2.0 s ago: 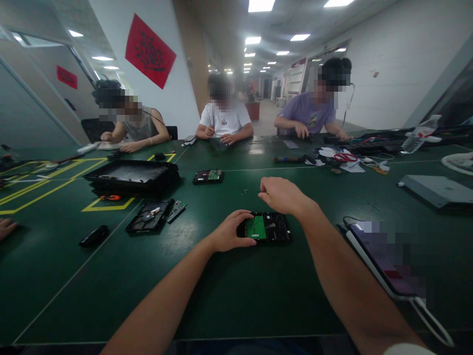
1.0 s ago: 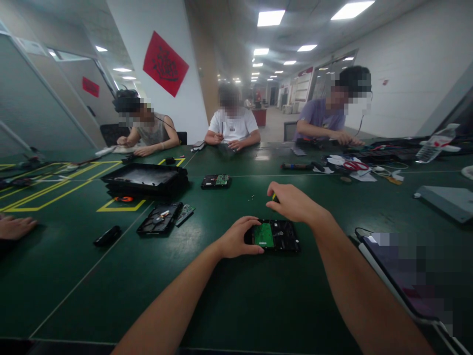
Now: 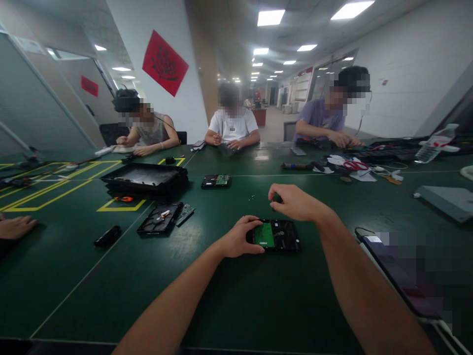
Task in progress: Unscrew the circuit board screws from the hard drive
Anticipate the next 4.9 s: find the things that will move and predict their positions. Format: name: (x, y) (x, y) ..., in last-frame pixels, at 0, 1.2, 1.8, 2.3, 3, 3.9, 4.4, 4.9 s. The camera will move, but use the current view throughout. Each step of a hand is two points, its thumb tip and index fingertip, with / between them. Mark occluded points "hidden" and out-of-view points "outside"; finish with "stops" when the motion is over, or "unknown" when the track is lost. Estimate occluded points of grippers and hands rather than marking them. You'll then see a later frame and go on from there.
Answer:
right hand: (274, 203)/(271, 201) (276, 200)/(275, 200) (274, 204)/(269, 201) (271, 202)/(268, 196) (268, 208)/(268, 188) (270, 209)/(276, 190) (273, 209)/(280, 190) (274, 208)/(282, 189)

